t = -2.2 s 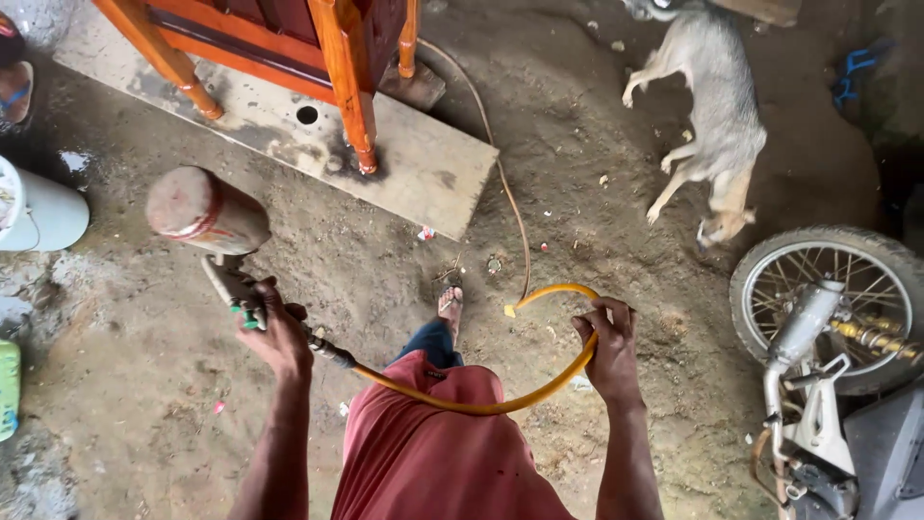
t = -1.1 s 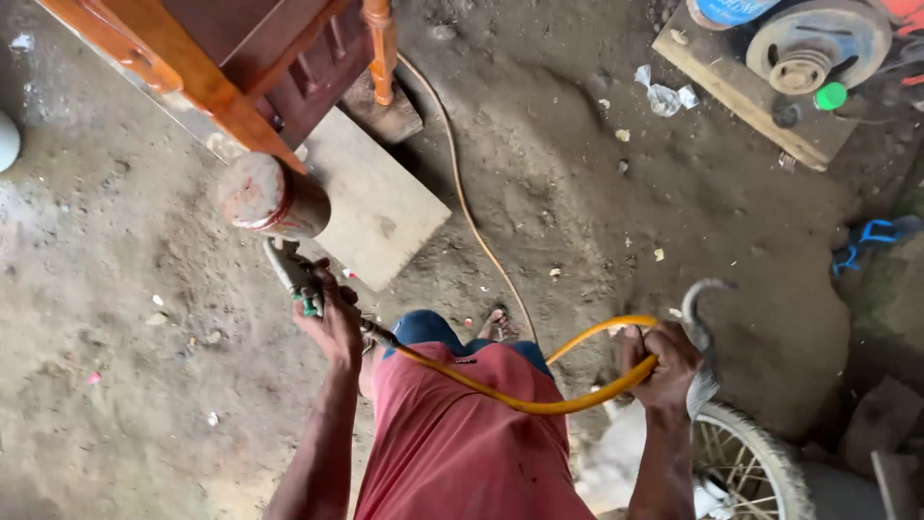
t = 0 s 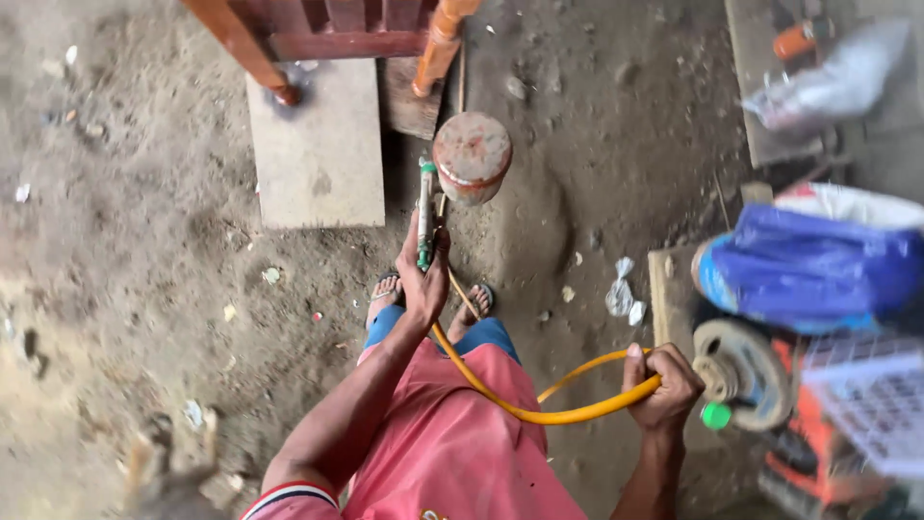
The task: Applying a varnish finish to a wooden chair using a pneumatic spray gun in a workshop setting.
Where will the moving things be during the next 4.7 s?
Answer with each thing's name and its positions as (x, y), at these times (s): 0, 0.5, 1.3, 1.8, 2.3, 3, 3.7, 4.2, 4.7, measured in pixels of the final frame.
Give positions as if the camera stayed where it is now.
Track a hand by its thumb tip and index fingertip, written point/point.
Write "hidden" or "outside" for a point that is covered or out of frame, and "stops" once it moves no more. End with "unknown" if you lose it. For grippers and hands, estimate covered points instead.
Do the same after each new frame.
metal spray gun with cup: (453, 179) (349, 237) (347, 154) (445, 66) (368, 91) (283, 137) (289, 123) (439, 70) (492, 79)
yellow air hose: (549, 417) (552, 371) (494, 269) (488, 217) (463, 222) (442, 224) (423, 230) hidden hidden
left hand: (442, 234)/(427, 209) (375, 276)/(378, 269) (369, 182)/(379, 189) (436, 107)/(435, 102) (378, 115)/(372, 103) (296, 131)/(299, 124) (300, 101)/(305, 114) (442, 95)/(441, 94) (480, 114)/(484, 115)
right hand: (640, 348)/(651, 387) (597, 253)/(629, 274) (528, 221)/(552, 209) (512, 163)/(529, 176) (488, 193)/(500, 187) (476, 202)/(466, 195) (505, 193)/(500, 191) unknown

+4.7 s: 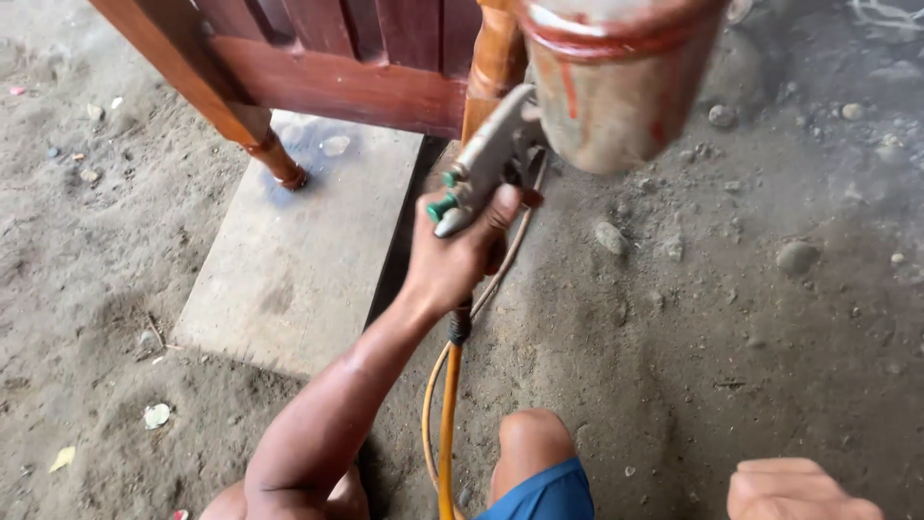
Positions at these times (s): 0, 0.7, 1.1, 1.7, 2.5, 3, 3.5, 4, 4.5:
metal spray gun with cup: (563, 108) (281, 132) (383, 120) (434, 134) (313, 213) (405, 232) (433, 243) (426, 247) (399, 240)
yellow air hose: hidden (296, 477) (253, 479) (392, 515) outside (355, 458) (379, 474) (384, 488) (395, 487)
left hand: (512, 192)/(528, 207) (320, 114)/(326, 140) (366, 149)/(381, 168) (425, 198)/(425, 193) (341, 195)/(357, 212) (403, 259)/(411, 272) (431, 275)/(437, 288) (422, 280)/(435, 298) (400, 267)/(419, 271)

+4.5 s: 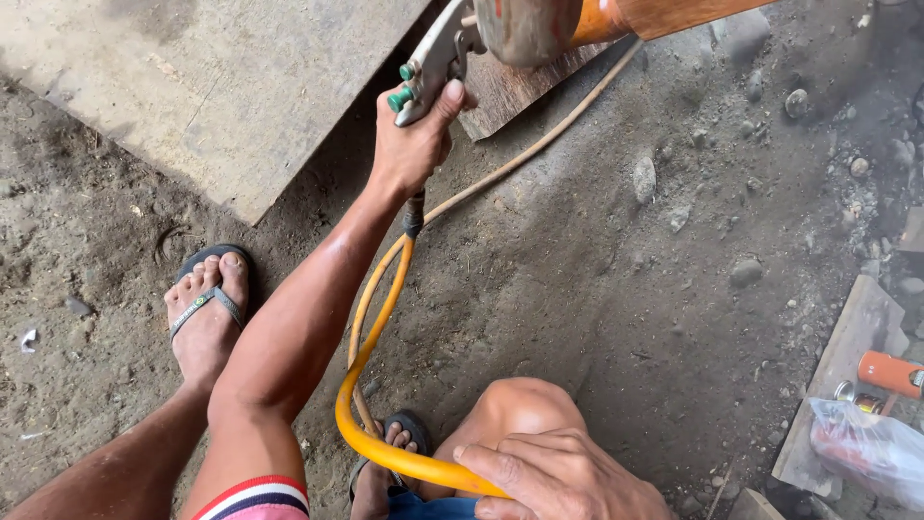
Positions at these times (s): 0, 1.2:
metal spray gun with cup: (476, 36) (516, 87)
yellow air hose: (364, 443) (313, 472)
left hand: (462, 91)/(469, 107) (463, 143)/(438, 159)
right hand: (480, 509)/(466, 451) (467, 480)/(440, 489)

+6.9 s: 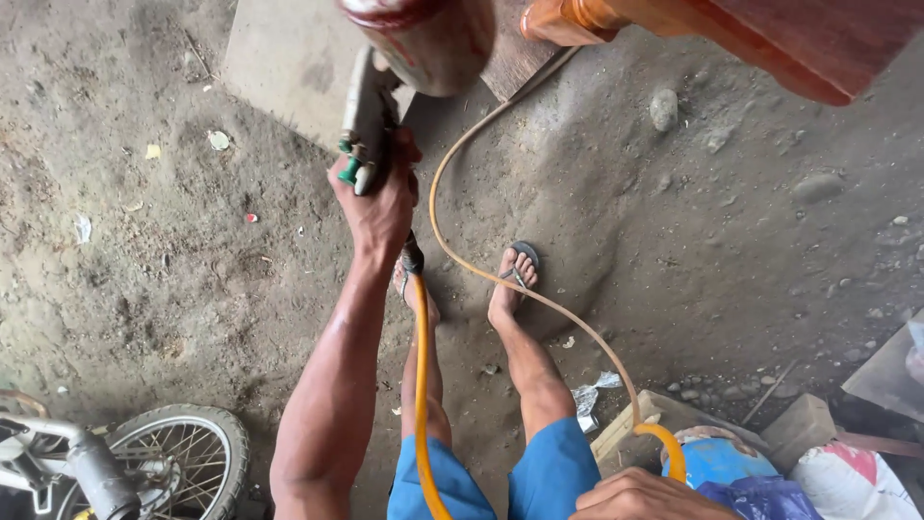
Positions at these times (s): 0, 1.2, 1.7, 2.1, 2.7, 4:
metal spray gun with cup: (393, 69) (545, 197) (476, 179) (582, 254) (609, 237) outside
yellow air hose: hidden (439, 517) outside outside outside outside
left hand: (402, 130)/(414, 141) (516, 253)/(520, 235) (478, 236)/(484, 236) (585, 292)/(584, 308) (634, 303)/(640, 270) outside/(837, 6)

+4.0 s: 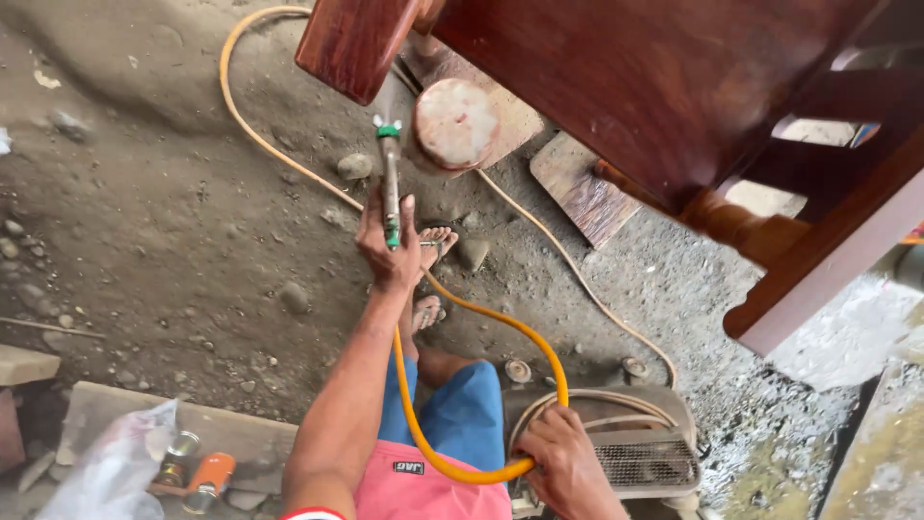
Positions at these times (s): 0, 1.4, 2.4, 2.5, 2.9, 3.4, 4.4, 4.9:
metal spray gun with cup: (429, 142) (614, 129) outside outside outside (794, 124) hidden hidden
yellow air hose: (462, 475) (640, 336) (592, 198) (587, 195) (570, 189) (489, 231) (566, 194) (580, 179)
left hand: (410, 201)/(381, 182) (593, 171)/(578, 142) outside outside outside (706, 121)/(705, 127) outside unknown
right hand: (526, 459)/(522, 458) (610, 475)/(606, 463) (631, 219)/(608, 215) (624, 217)/(607, 212) (616, 206)/(589, 214) (549, 243)/(521, 258) (646, 227)/(607, 238) (647, 214)/(609, 225)

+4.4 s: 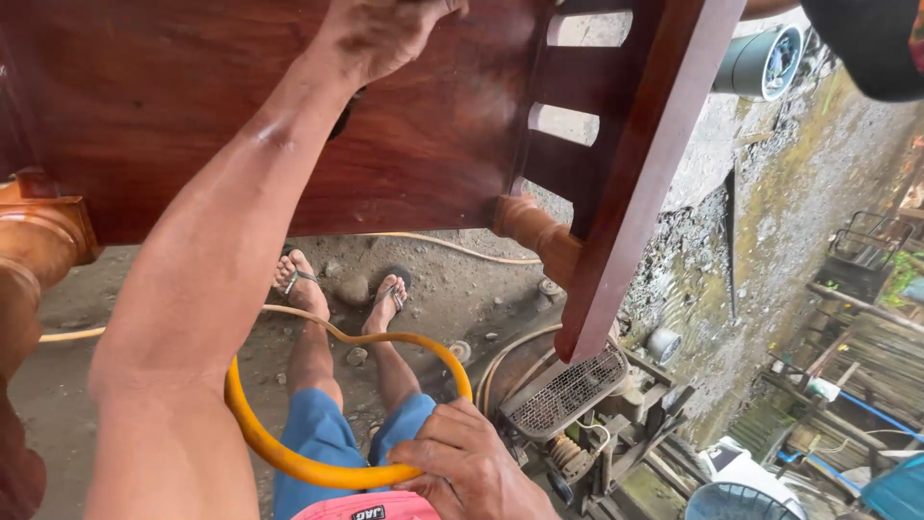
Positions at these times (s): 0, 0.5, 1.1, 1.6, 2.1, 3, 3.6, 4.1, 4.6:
metal spray gun with cup: hidden hidden (468, 74) (481, 216) (478, 186) (508, 97) outside (320, 176) outside
yellow air hose: (318, 474) (321, 457) (252, 483) (445, 423) (454, 424) (302, 451) (337, 467) outside outside
right hand: (406, 469)/(388, 462) (400, 462)/(385, 446) (408, 504)/(385, 492) outside outside outside (423, 465)/(408, 469) outside outside

